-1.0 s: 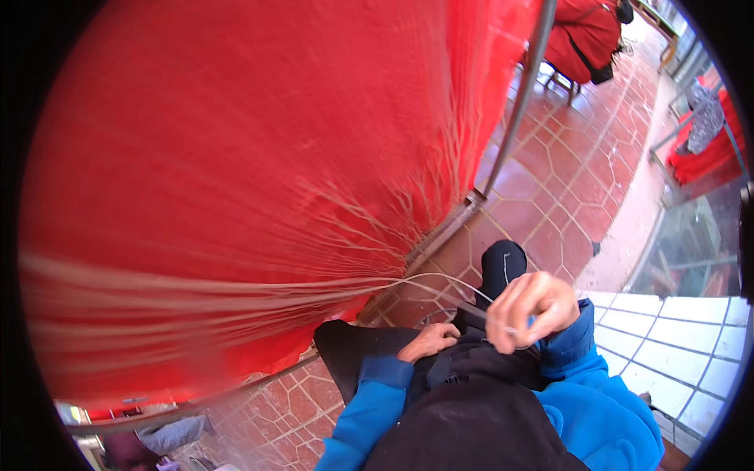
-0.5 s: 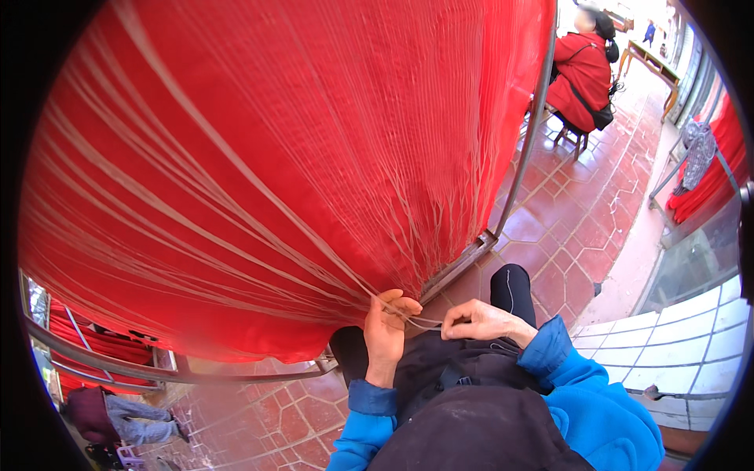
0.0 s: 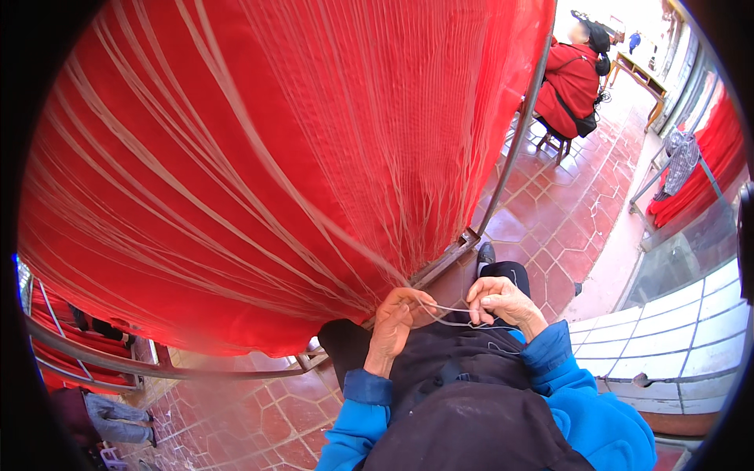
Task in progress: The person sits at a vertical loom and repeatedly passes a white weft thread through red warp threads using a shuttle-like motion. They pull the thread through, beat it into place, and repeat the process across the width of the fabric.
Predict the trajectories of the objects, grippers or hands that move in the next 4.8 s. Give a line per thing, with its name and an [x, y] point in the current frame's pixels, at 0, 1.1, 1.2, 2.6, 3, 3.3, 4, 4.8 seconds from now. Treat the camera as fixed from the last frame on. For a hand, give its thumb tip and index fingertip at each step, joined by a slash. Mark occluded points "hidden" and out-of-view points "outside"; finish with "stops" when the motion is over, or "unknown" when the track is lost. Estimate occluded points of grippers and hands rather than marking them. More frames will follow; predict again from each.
white thread strand: [450, 310] [453, 296] [452, 297] [408, 279] [423, 290] [460, 286] hidden hidden
left hand: [406, 306]/[420, 296] [328, 324]/[355, 327] [321, 326]/[346, 327] [437, 318]/[426, 294] [443, 322]/[449, 314] [456, 328]/[462, 321] [397, 317]/[403, 312] [383, 297]/[374, 298]
right hand: [484, 297]/[473, 298] [542, 223]/[536, 227] [540, 223]/[534, 227] [422, 314]/[421, 316] [462, 245]/[404, 234] [506, 127]/[405, 108] [400, 349]/[371, 331] [440, 452]/outside

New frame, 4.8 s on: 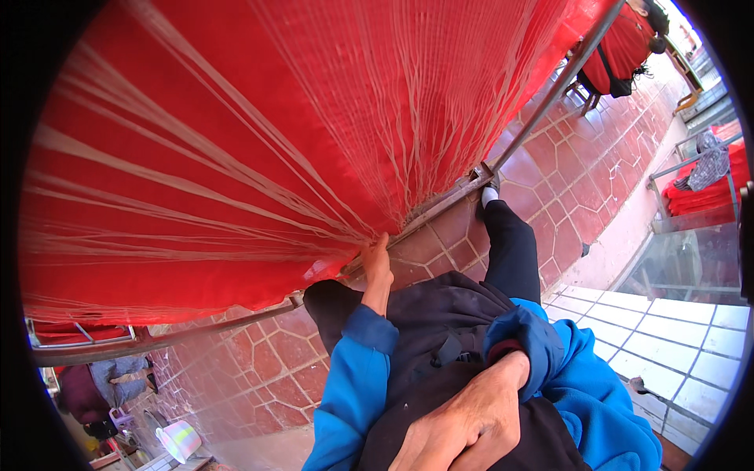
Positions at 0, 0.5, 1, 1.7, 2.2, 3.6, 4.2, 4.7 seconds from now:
white thread strand: hidden hidden hidden [415, 248] [417, 282] [370, 267] [358, 245] [337, 234]
left hand: [383, 234]/[372, 232] [394, 217]/[385, 213] [384, 237]/[383, 235] [409, 260]/[412, 257] [400, 260]/[413, 249] [387, 324]/[368, 249] [381, 291]/[382, 256] [363, 289]/[329, 234]
right hand: outside [484, 364]/[476, 381] [429, 269]/[419, 269] [418, 258]/[419, 259] [428, 314]/[431, 312] [402, 309]/[386, 293] [391, 142]/[396, 132] [442, 231]/[448, 230]

